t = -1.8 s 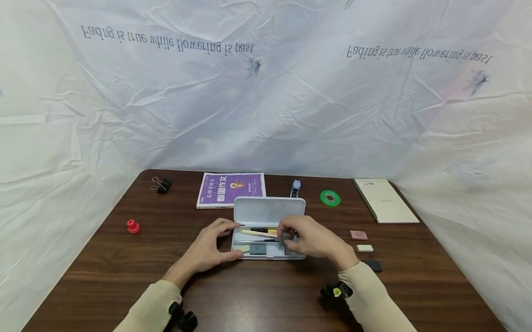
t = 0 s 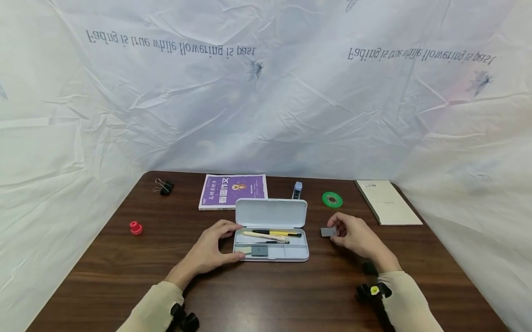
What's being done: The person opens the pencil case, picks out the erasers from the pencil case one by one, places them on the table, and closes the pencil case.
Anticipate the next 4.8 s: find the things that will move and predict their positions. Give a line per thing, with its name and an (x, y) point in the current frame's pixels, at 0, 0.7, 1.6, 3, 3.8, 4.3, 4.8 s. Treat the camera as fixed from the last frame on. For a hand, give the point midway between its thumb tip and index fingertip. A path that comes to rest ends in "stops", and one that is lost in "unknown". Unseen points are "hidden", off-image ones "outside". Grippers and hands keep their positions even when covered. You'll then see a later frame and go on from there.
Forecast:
right hand: (333, 235) (335, 240) (317, 222) (263, 246) (262, 252) (262, 250) (261, 245)

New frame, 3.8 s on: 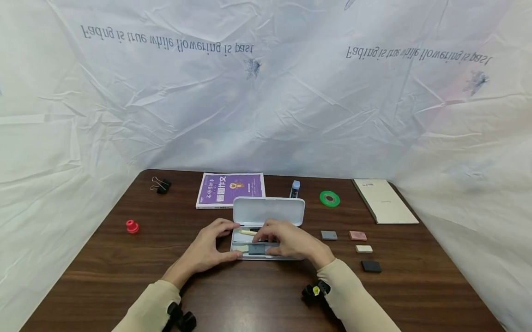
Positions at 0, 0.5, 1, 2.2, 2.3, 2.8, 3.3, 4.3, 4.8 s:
blue-gray eraser: (257, 249) (257, 248) (255, 244) (282, 220) (291, 217) (325, 225) (331, 244) stops
right hand: (260, 251) (260, 248) (259, 244) (284, 223) (294, 221) (329, 229) (336, 246) (334, 248) (335, 237)

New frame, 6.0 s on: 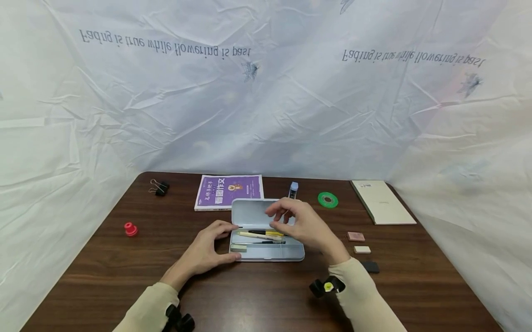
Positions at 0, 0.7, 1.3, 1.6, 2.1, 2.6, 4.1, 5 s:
pale green eraser: (239, 249) (239, 249) (239, 249) (238, 247) (239, 245) (244, 239) (323, 227) (333, 263)
right hand: (270, 221) (242, 243) (239, 250) (238, 252) (238, 251) (242, 244) (327, 229) (337, 265)

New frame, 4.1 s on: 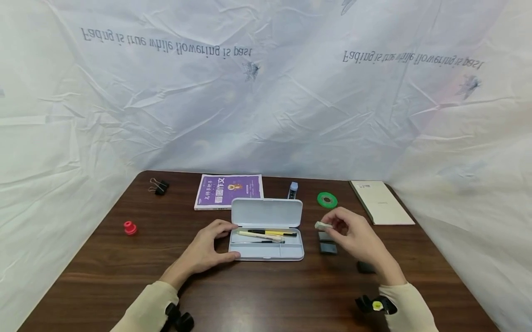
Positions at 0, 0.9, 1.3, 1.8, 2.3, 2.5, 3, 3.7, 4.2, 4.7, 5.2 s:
pale green eraser: (322, 227) (332, 262) (334, 265) (332, 263) (331, 264) (331, 264) (331, 264) hidden hidden hidden hidden
right hand: (326, 229) (336, 265) (336, 266) (335, 264) (336, 259) (334, 254) (315, 232) (301, 231) (299, 235) (296, 245) (296, 243)

